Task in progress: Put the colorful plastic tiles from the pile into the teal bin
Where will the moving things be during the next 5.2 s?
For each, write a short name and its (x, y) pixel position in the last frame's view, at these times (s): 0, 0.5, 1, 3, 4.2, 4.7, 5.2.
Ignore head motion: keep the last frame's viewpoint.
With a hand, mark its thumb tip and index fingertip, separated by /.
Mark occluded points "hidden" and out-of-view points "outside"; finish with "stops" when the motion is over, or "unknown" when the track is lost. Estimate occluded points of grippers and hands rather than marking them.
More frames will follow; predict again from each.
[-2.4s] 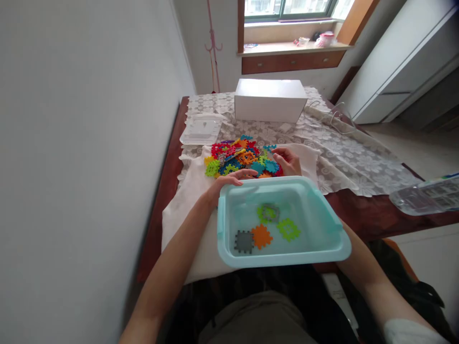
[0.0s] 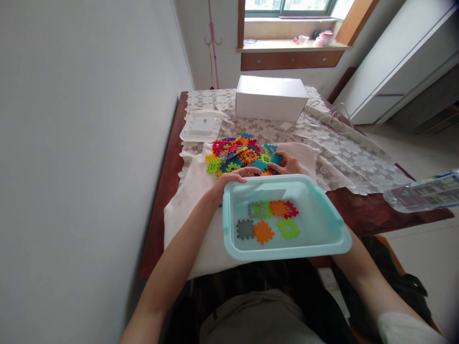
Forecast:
teal square tile: hidden hidden (288, 151) (269, 216) stops

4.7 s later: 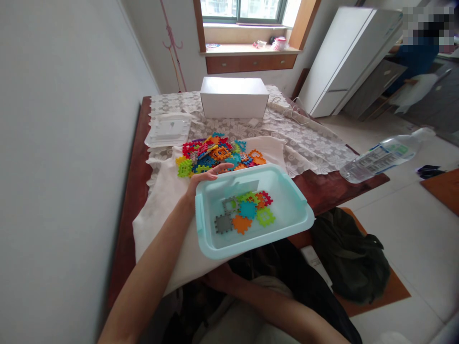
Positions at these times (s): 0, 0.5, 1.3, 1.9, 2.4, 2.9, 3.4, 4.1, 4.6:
teal plastic bin: (251, 210) (251, 210) (248, 212) (250, 213) (253, 211) (253, 214) (252, 215) (243, 194) (245, 193)
bunch of orange, red and purple tiles: hidden hidden hidden (257, 159) (261, 158) (254, 164) (264, 158) (271, 164) (259, 182)
left hand: (216, 178)/(233, 164) (215, 179)/(232, 165) (213, 180)/(229, 166) (212, 176)/(227, 166) (213, 178)/(228, 168) (213, 179)/(229, 170) (211, 182)/(227, 172) (210, 183)/(224, 174) (210, 184)/(224, 175)

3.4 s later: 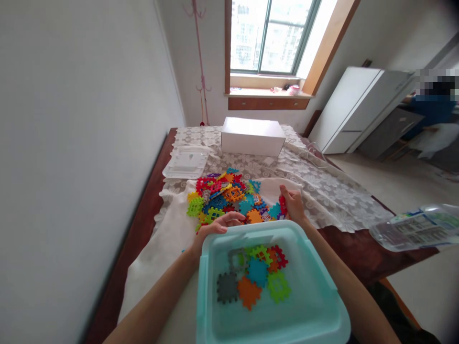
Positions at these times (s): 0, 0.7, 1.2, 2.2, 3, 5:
teal plastic bin: (269, 287) (257, 250) (260, 249) (262, 257) (262, 261) (264, 264)
bunch of orange, red and purple tiles: (283, 204) (295, 224) (278, 241) hidden hidden hidden
teal gear tile: (246, 205) (246, 205) (246, 205) (246, 207) (251, 214) hidden
right hand: (281, 184)/(283, 203) (282, 193)/(289, 218) (303, 181)/(288, 191) (245, 214)/(243, 203) (249, 208)/(248, 204) (295, 219)/(279, 231)

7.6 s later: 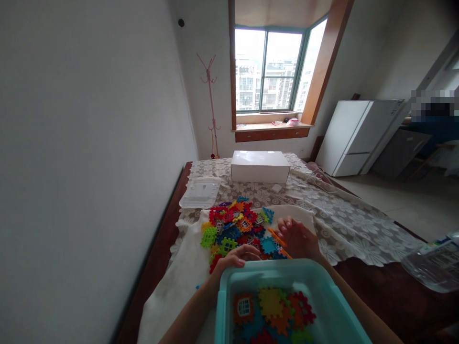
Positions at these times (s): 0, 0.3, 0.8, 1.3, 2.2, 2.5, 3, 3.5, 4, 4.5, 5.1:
teal plastic bin: (285, 308) (286, 309) (287, 311) (288, 313) (290, 317) (290, 320) (290, 320) stops
orange open-frame tile: (278, 239) (288, 272) (305, 313) (305, 313) (305, 313) (305, 313) hidden hidden hidden hidden hidden
teal toothed tile: (269, 246) (269, 246) (269, 246) (264, 243) (280, 251) (286, 258) (290, 306) stops
gray gear tile: hidden hidden hidden hidden (255, 244) (255, 244) (255, 244) (259, 244) (279, 236) (300, 331) (300, 331)
right hand: (298, 223)/(291, 229) (310, 244)/(289, 247) (294, 230)/(274, 234) (264, 247)/(255, 239) (278, 243)/(276, 239) (283, 246)/(280, 245) (282, 252)/(278, 270) (257, 251)/(251, 242) (280, 232)/(276, 230) (262, 242)/(259, 247) (257, 251)/(251, 238)

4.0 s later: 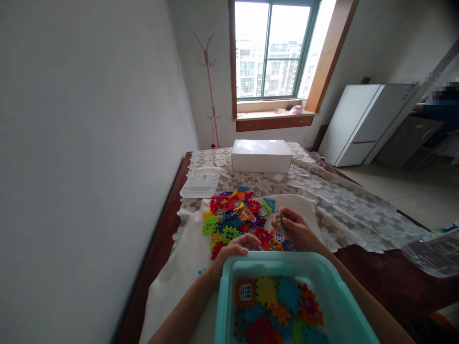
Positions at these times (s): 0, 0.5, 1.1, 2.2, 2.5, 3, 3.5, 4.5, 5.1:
teal plastic bin: (290, 304) (290, 305) (290, 305) (290, 306) (291, 308) (292, 311) (294, 316) (295, 321) (297, 325)
gray gear tile: (280, 225) (299, 314) stops
right hand: (281, 220)/(277, 218) (262, 230)/(260, 235) (258, 239)/(251, 226) (270, 240)/(269, 233) (267, 244)/(266, 235) (274, 250)/(267, 240) (270, 245)/(266, 240) (268, 247)/(266, 242) (265, 244)/(267, 243)

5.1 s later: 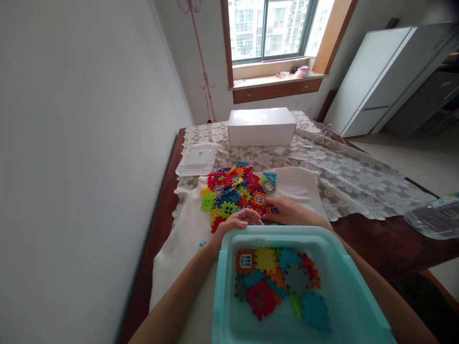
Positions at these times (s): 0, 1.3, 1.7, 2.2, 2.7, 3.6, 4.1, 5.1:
teal plastic bin: (293, 288) (293, 287) (292, 287) (293, 287) (293, 287) (294, 286) (296, 292) (298, 297)
orange gear tile with white window: (273, 210) (300, 194) (307, 274) stops
orange tile with white window: (259, 199) (259, 199) (259, 199) (259, 199) (260, 208) (271, 217) (278, 219) (276, 213)
left hand: (244, 226)/(259, 218) (245, 227)/(258, 223) (244, 226)/(258, 222) (244, 227)/(259, 221) (245, 227)/(258, 221) (247, 228)/(259, 224) (247, 227)/(260, 223) (250, 226)/(256, 230)
right hand: (263, 217)/(265, 215) (297, 184)/(292, 182) (278, 193)/(271, 199) (264, 207)/(263, 201) (261, 208)/(259, 202) (273, 213)/(270, 209) (275, 220)/(272, 223) (281, 214)/(274, 206)

